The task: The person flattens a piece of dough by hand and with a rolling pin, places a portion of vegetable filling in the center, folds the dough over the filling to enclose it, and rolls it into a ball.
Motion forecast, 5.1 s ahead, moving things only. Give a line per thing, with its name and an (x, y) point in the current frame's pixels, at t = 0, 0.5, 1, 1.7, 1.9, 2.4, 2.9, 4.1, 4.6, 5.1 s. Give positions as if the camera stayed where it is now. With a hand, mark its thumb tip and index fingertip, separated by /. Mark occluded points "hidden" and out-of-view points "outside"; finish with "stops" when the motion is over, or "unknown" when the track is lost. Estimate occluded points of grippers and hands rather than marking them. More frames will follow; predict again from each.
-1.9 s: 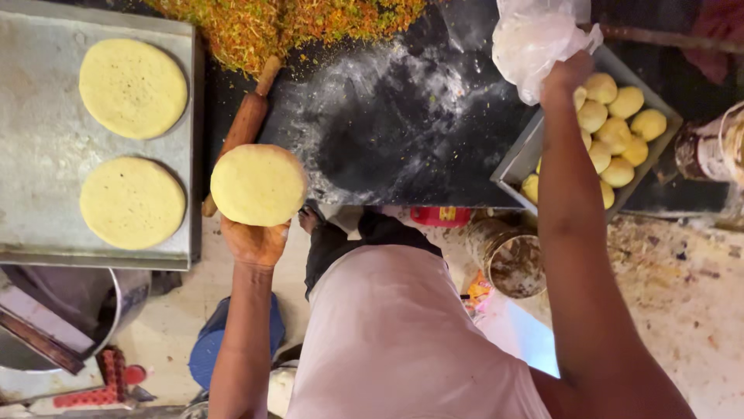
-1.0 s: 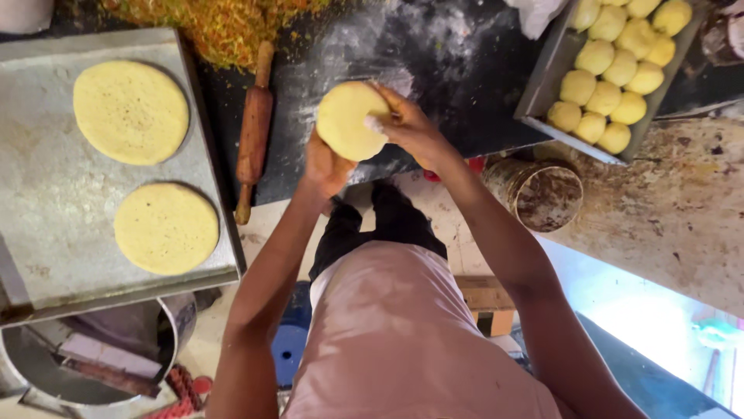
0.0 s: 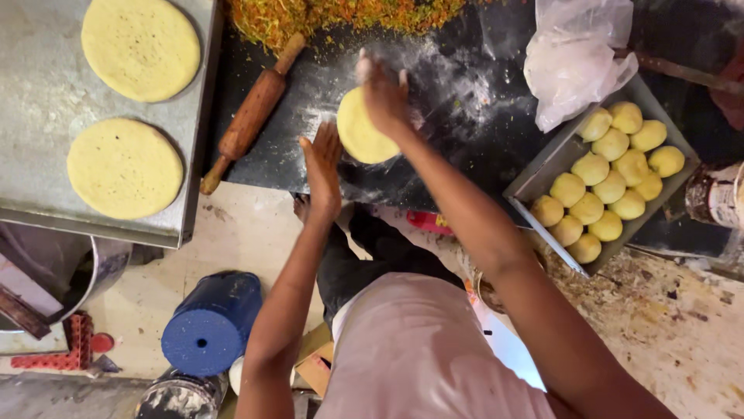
thick yellow dough disc: (370, 126) (359, 135) (360, 138) (361, 123) (370, 121) (370, 130) (364, 130) (356, 143) (348, 137) (355, 136)
left hand: (307, 148)/(329, 129) (269, 130)/(310, 118) (273, 108)/(318, 91) (288, 133)/(324, 123) (294, 114)/(325, 107) (294, 135)/(326, 119) (289, 117)/(320, 93) (299, 177)/(324, 158) (267, 162)/(298, 138) (267, 128)/(302, 107)
right hand: (362, 87)/(369, 58) (363, 77)/(388, 24) (388, 108)/(394, 77) (353, 81)/(357, 46) (389, 92)/(393, 77) (381, 89)/(404, 53) (353, 103)/(378, 57) (340, 107)/(341, 74) (351, 84)/(363, 43) (378, 100)/(396, 59)

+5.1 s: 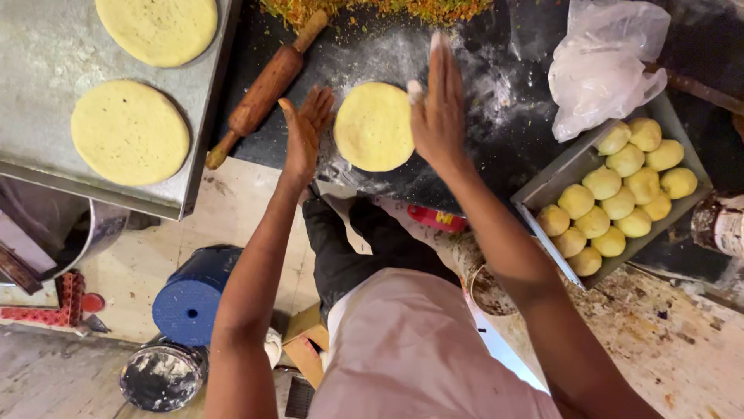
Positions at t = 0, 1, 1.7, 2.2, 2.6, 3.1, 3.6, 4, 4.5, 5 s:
thick yellow dough disc: (375, 127) (367, 113) (375, 134) (365, 125) (365, 129) (369, 129) (368, 128) (378, 129) stops
left hand: (288, 111)/(323, 92) (312, 176)/(323, 146) (368, 198)/(358, 163) (290, 149)/(302, 123) (369, 188)/(357, 159) (364, 194)/(357, 164) (364, 193)/(358, 166) (321, 171)/(303, 139) (269, 158)/(289, 127) (292, 175)/(291, 155)
right hand: (403, 93)/(426, 53) (326, 107)/(340, 62) (359, 105)/(383, 61) (318, 74)/(333, 33) (355, 52)/outside (346, 106)/(364, 66) (358, 71)/(370, 24) (328, 101)/(339, 59) (365, 93)/(380, 54) (400, 77)/(410, 52)

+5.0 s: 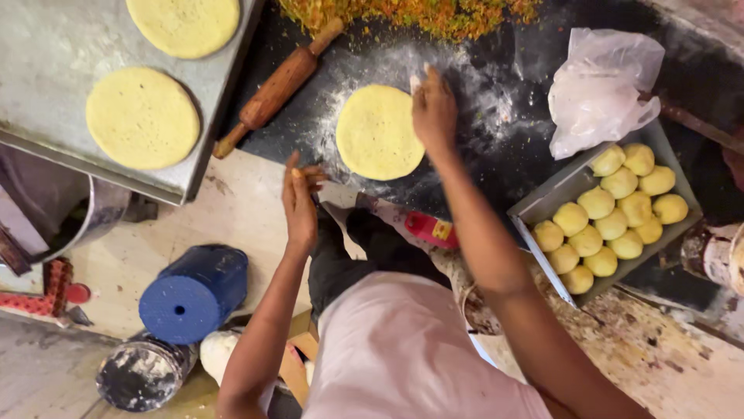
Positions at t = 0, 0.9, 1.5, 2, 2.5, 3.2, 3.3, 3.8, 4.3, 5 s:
thick yellow dough disc: (381, 132) (291, 179) outside outside stops
wooden rolling pin: (279, 88) (279, 88) (279, 88) (279, 88) (320, 85) (371, 108) (368, 108) (370, 109) (372, 101) (412, 91)
piece of yellow dough: (607, 159) (607, 159) hidden hidden hidden (653, 145) (586, 149) (446, 117) (443, 92) (424, 127)
left hand: (295, 171)/(295, 153) (268, 195)/(270, 177) outside (137, 18)/(138, 2) (342, 117)/(323, 68) (391, 128)/(378, 95) (389, 125)/(372, 92) (384, 127)/(366, 93) (381, 122)/(364, 89) (404, 115)/(399, 88)
right hand: (407, 86)/(418, 62) (295, 154)/(280, 131) outside (246, 4)/outside (553, 191)/(569, 183) (654, 157)/(671, 154) (593, 163)/(611, 155) (442, 136)/(458, 107) (446, 119)/(447, 87) (449, 110)/(453, 99)

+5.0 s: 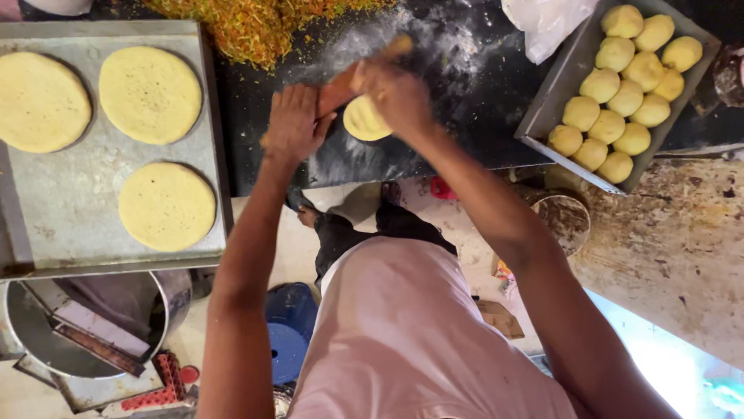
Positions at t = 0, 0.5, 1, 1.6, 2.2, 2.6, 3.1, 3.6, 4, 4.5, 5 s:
wooden rolling pin: (336, 92) (369, 92) (334, 135) (303, 114) (313, 106) (352, 93) (325, 145) (282, 120) (341, 110) (375, 83) (356, 182)
piece of yellow dough: (369, 118) (369, 118) (369, 118) (447, 39) (350, 114) (350, 114) (350, 114) (365, 103) (370, 96) (370, 96) (365, 108)
left hand: (333, 120)/(316, 98) (359, 79)/(328, 52) (329, 157)/(304, 138) (303, 132)/(274, 128) (310, 132)/(283, 117) (332, 62)/(300, 44) (308, 168)/(288, 144) (282, 144)/(253, 141) (329, 133)/(307, 117) (356, 65)/(325, 31) (329, 186)/(329, 165)
right hand: (368, 96)/(368, 84) (411, 37)/(411, 24) (406, 92)/(420, 73) (438, 66)/(443, 45) (398, 86)/(405, 66) (389, 39)/(391, 36) (391, 88)/(401, 72) (383, 83)/(393, 70) (401, 97)/(395, 79) (432, 45)/(434, 37) (378, 69)/(388, 52)

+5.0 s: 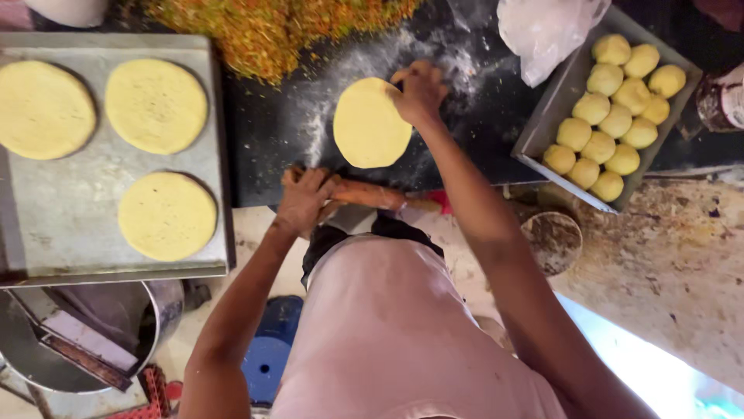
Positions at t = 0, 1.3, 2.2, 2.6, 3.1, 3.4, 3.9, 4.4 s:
wooden rolling pin: (363, 194) (374, 114) (378, 137) (379, 74) (281, 109) stops
piece of yellow dough: (372, 122) (371, 106) (371, 106) (371, 106) (375, 110) (377, 155) (375, 128) (345, 137)
crumpled white plastic flour bag: (546, 30) (546, 30) (546, 30) (546, 30) (546, 30) (546, 30) outside outside
left hand: (338, 200)/(338, 179) (353, 99)/(326, 83) (361, 142)/(340, 127) (359, 72)/(335, 62) (305, 133)/(272, 108) (367, 150)/(367, 132) (379, 126)/(383, 105) (349, 131)/(343, 116)
right hand: (386, 85)/(397, 68) (433, 71)/(434, 65) (422, 103)/(423, 98) (423, 22)/(427, 28) (380, 90)/(384, 83) (405, 127)/(407, 118) (565, 27)/(569, 24) (546, 27)/(546, 21)

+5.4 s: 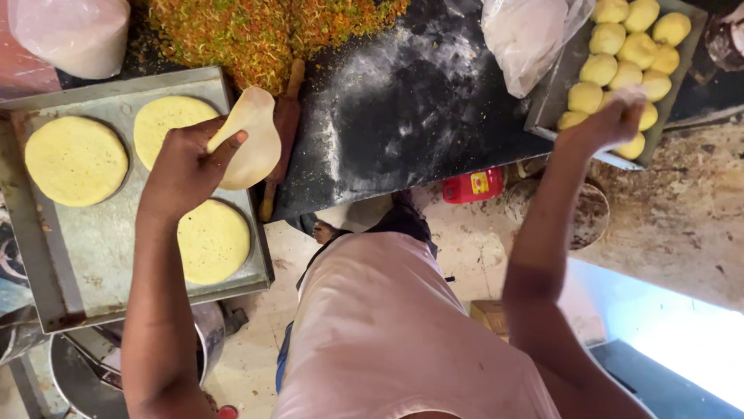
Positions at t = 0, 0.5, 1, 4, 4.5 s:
piece of yellow dough: (246, 140) (341, 128) (378, 112) (369, 132) (369, 132)
left hand: (248, 137)/(245, 122) (341, 121)/(340, 113) (340, 155)/(352, 133) (283, 99)/(278, 81) (309, 100)/(328, 78)
right hand: (575, 85)/(586, 69) (386, 132)/(389, 88) (430, 119)/(418, 119) unknown

